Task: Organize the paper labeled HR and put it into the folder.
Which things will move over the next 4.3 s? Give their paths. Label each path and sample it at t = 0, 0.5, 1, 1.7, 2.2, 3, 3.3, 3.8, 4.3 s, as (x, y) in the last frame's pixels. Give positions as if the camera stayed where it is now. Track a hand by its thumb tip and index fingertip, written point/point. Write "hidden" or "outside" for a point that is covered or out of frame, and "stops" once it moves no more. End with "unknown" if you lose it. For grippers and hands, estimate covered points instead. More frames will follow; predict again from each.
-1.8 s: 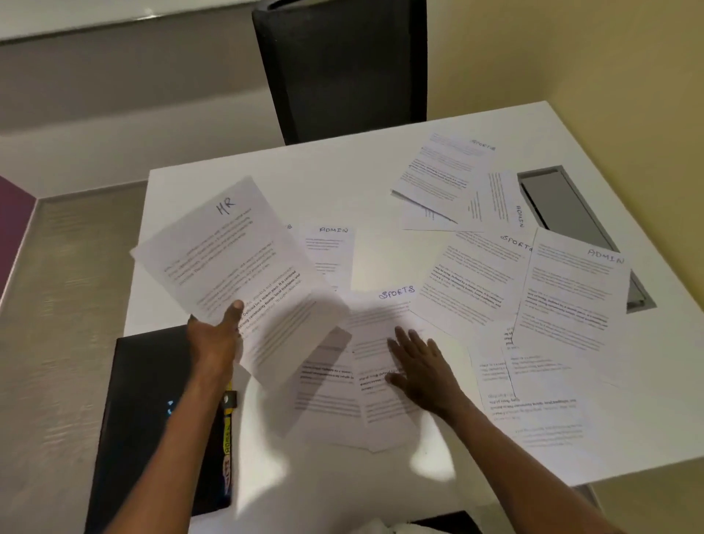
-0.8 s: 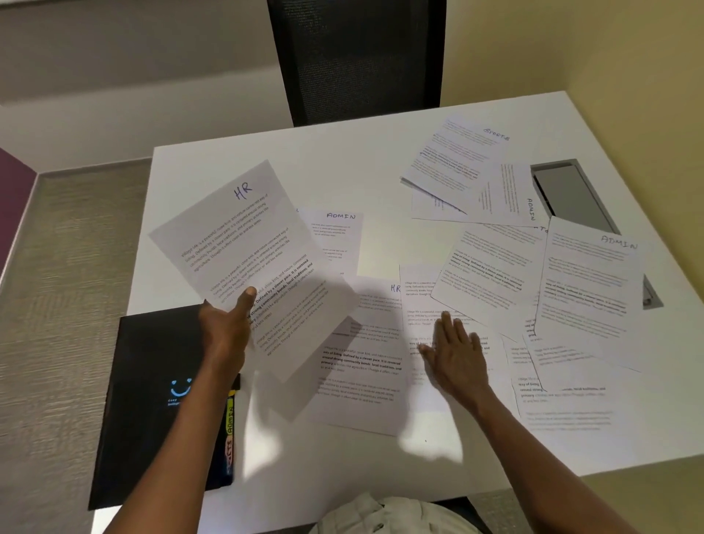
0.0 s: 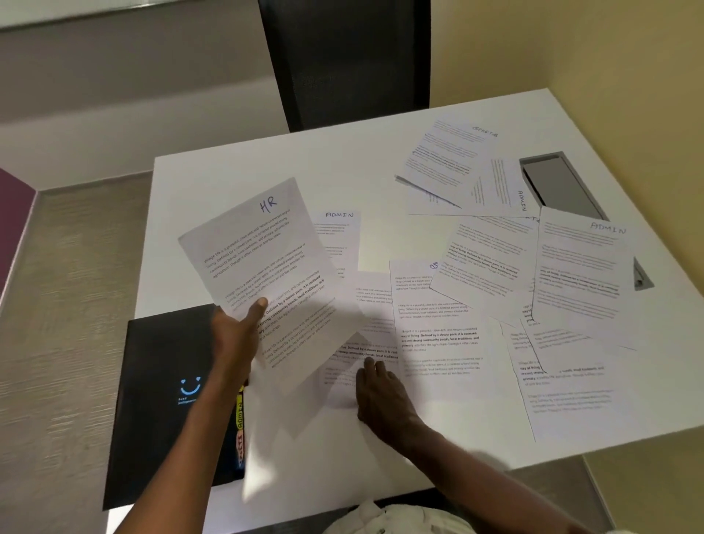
stack of papers labeled HR: (272, 281) (218, 285) (303, 294) (398, 280) (426, 228) (424, 290) (420, 287) (374, 298) (333, 303)
paper sheet labeled HR: (357, 341) (336, 352) (374, 242) (484, 280) hidden hidden hidden hidden hidden
left hand: (263, 300)/(248, 290) (204, 297)/(188, 288) (282, 294)/(273, 283) (355, 277)/(361, 283) (394, 243)/(381, 234) (413, 300)/(383, 283) (407, 297)/(384, 282) (340, 294)/(338, 288) (238, 379)/(243, 372)
right hand: (373, 417)/(372, 388) (385, 336)/(386, 339) (423, 290)/(429, 295) (438, 238)/(479, 202) (478, 231)/(478, 213) (459, 295)/(460, 275) (456, 294)/(455, 280) (404, 291)/(407, 272) (358, 312)/(364, 295)

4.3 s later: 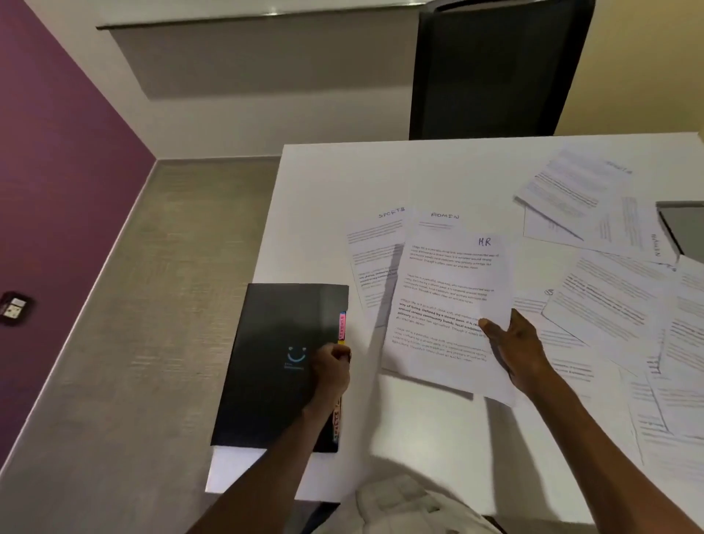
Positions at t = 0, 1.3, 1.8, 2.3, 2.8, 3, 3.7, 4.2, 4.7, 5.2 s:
stack of papers labeled HR: (451, 308) (466, 343) (468, 350) (454, 337) (437, 294) (456, 272) (458, 288) (426, 271) (391, 284) (357, 281)
black expanding folder with smiley: (284, 366) (287, 360) (281, 359) (277, 357) (320, 332) (338, 328) (347, 332) (347, 322) (342, 316) (340, 314)
left hand: (343, 359)/(347, 354) (336, 328)/(333, 332) (335, 321)/(329, 322) (315, 309)/(310, 301) (316, 275)/(312, 269) (339, 267)/(342, 263) (367, 270)/(362, 268) (368, 264)/(360, 267) (351, 245)/(342, 240) (335, 246)/(327, 228)
right hand: (479, 321)/(484, 307) (492, 352)/(495, 340) (493, 358)/(498, 352) (479, 347)/(484, 341) (470, 303)/(471, 288) (495, 286)/(496, 284) (505, 293)/(502, 282) (466, 278)/(466, 277) (403, 277)/(411, 271) (359, 276)/(369, 265)

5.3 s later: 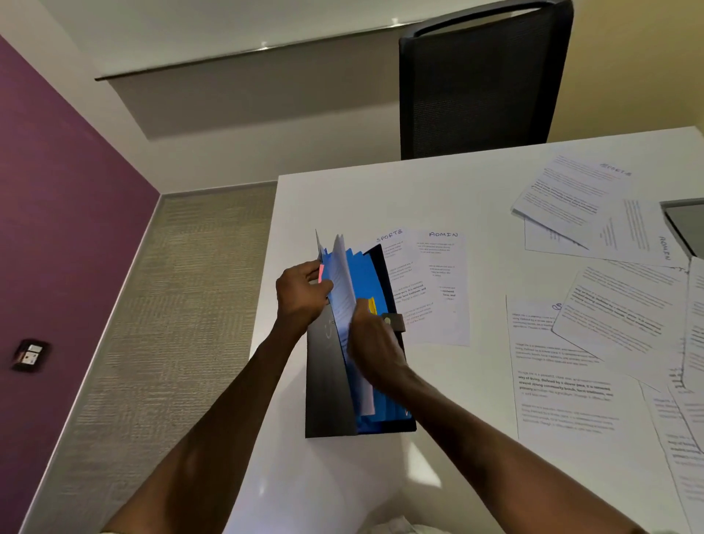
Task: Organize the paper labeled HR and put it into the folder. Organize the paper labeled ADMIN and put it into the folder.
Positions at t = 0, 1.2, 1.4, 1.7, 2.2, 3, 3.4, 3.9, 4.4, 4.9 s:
stack of papers labeled HR: (345, 314) (367, 343) hidden hidden hidden hidden hidden hidden hidden hidden
black expanding folder with smiley: (343, 350) (347, 355) (333, 363) (315, 376) (301, 380) stops
paper sheet labeled ADMIN: (444, 286) (444, 286) (444, 286) (444, 286) (444, 286) (444, 286) (444, 286) (444, 286) (444, 286) (441, 272)
left hand: (328, 285)/(321, 268) (358, 293)/(351, 283) (365, 314)/(359, 307) (359, 365)/(330, 332) (335, 395)/(309, 355) (337, 395)/(312, 357) (354, 372)/(320, 346) (440, 341)/(415, 323) (427, 360)/(413, 342) (429, 371)/(417, 347)
right hand: (346, 318)/(353, 310) (407, 344)/(401, 344) (387, 353)/(382, 353) (370, 369)/(364, 370) (369, 380)/(366, 380) (389, 374)/(383, 369) (420, 362)/(421, 362) (520, 346)/(512, 339) (475, 310)/(482, 309) (454, 292)/(468, 290)

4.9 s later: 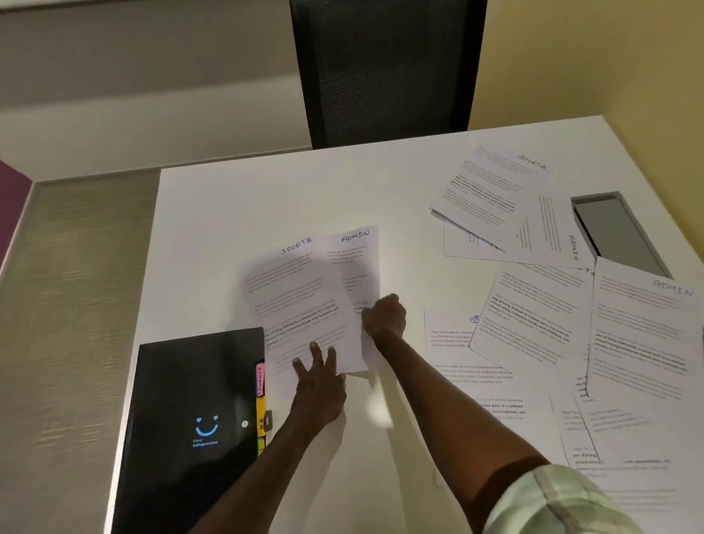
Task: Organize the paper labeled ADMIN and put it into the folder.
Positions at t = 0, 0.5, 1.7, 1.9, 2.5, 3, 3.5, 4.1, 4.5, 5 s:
paper sheet labeled ADMIN: (352, 292) (392, 281) (370, 349) (372, 354) (385, 354) (345, 345) (357, 361) (366, 353) (407, 358) (477, 353)
paper sheet labeled ADMIN: (645, 336) (645, 336) (645, 336) (645, 336) (645, 336) (645, 336) (645, 336) (645, 336) (616, 340) (638, 332)
paper sheet labeled SPORTS: (475, 385) (475, 385) (475, 385) (486, 411) (478, 427) (509, 475) stops
paper sheet labeled SPORTS: (533, 319) (533, 319) (533, 319) (533, 319) (533, 319) (561, 330) (598, 370) outside stops
left hand: (343, 405)/(331, 376) (342, 400)/(337, 384) (350, 372)/(342, 355) (353, 374)/(342, 354) (366, 370)/(358, 355) (331, 372)/(327, 362) (340, 389)/(335, 378) (351, 380)/(343, 364) (392, 375)/(381, 363) (453, 357)/(455, 348)
right hand: (369, 311)/(384, 306) (433, 299)/(433, 306) (519, 422)/(559, 410) (510, 427)/(548, 409) (478, 437)/(488, 396) (519, 387)/(538, 359) (499, 399)/(506, 405) (517, 397)/(526, 377) (628, 386)/(683, 406) outside

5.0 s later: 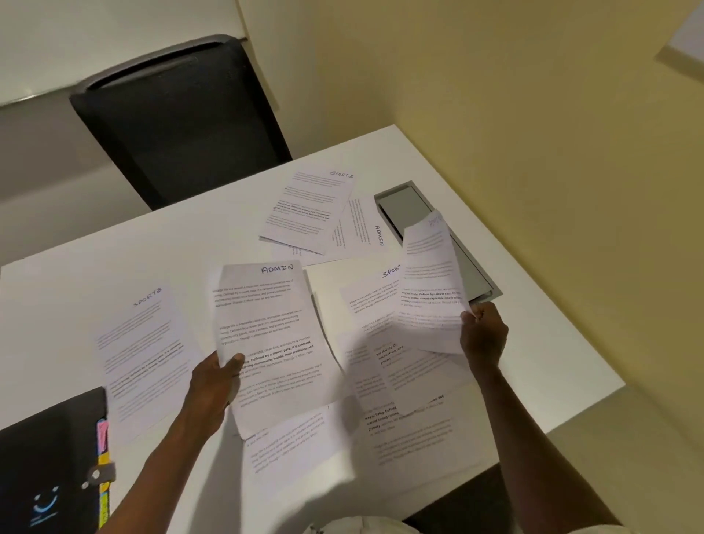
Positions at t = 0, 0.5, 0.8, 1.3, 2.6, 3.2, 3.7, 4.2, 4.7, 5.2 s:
paper sheet labeled ADMIN: (275, 347) (281, 316) hidden hidden hidden hidden hidden hidden hidden hidden
paper sheet labeled ADMIN: (431, 288) (357, 305) (345, 321) (293, 350) (217, 388) (230, 382) (240, 370) (171, 362) hidden hidden
paper sheet labeled ADMIN: (407, 424) (407, 424) (407, 424) (407, 424) (407, 424) (407, 424) (398, 407) (315, 402) (205, 379) (209, 306)
paper sheet labeled SPORTS: (391, 336) (391, 336) (391, 336) (391, 336) (427, 289) (473, 295) stops
left hand: (242, 357)/(246, 348) (284, 330)/(290, 318) (279, 312)/(295, 315) (280, 366)/(260, 348) (196, 390)/(178, 373) (204, 389)/(187, 368) (227, 372)/(217, 356) (187, 351)/(191, 348) (240, 343)/(251, 338) (239, 315)/(237, 298)
right hand: (467, 314)/(470, 318) (402, 322)/(403, 323) (377, 342)/(386, 318) (339, 363)/(343, 345) (470, 319)/(490, 315) (419, 355)/(438, 344) (395, 389)/(446, 372) (383, 354)/(383, 359) (323, 323)/(349, 333) (318, 304)/(316, 287)

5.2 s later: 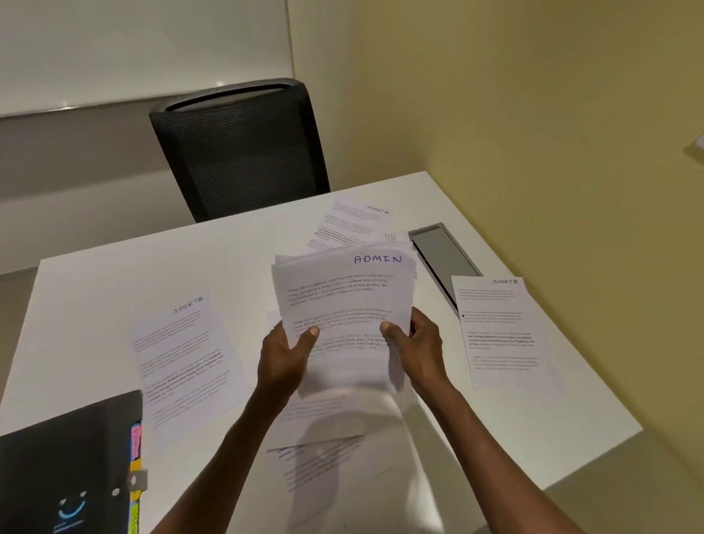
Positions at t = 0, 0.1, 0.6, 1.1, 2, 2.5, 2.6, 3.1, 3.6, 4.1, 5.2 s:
paper sheet labeled ADMIN: (347, 314) (354, 291) (364, 289) (322, 306) (300, 307) (290, 325) (291, 320) (299, 280) (288, 283) (267, 306) hidden
paper sheet labeled ADMIN: (391, 235) (391, 235) (391, 235) (391, 235) (391, 235) (398, 270) (398, 271) (394, 269) (443, 244) (406, 269) (399, 343)
left hand: (315, 328)/(311, 312) (313, 318)/(308, 303) (323, 347)/(317, 336) (281, 338)/(271, 337) (269, 349)/(258, 367) (260, 364)/(252, 371) (259, 361)/(255, 366) (268, 322)/(257, 340) (260, 315)/(253, 307) (261, 319)/(253, 306) (345, 348)/(339, 332)
right hand: (387, 325)/(387, 310) (388, 311)/(389, 295) (375, 338)/(377, 321) (362, 316)/(364, 320) (387, 315)/(391, 303) (404, 293)/(439, 300) (400, 295)/(437, 300) (411, 288)/(419, 287) (479, 244)/(477, 238) (452, 223)/(453, 229) (427, 340)/(433, 318)

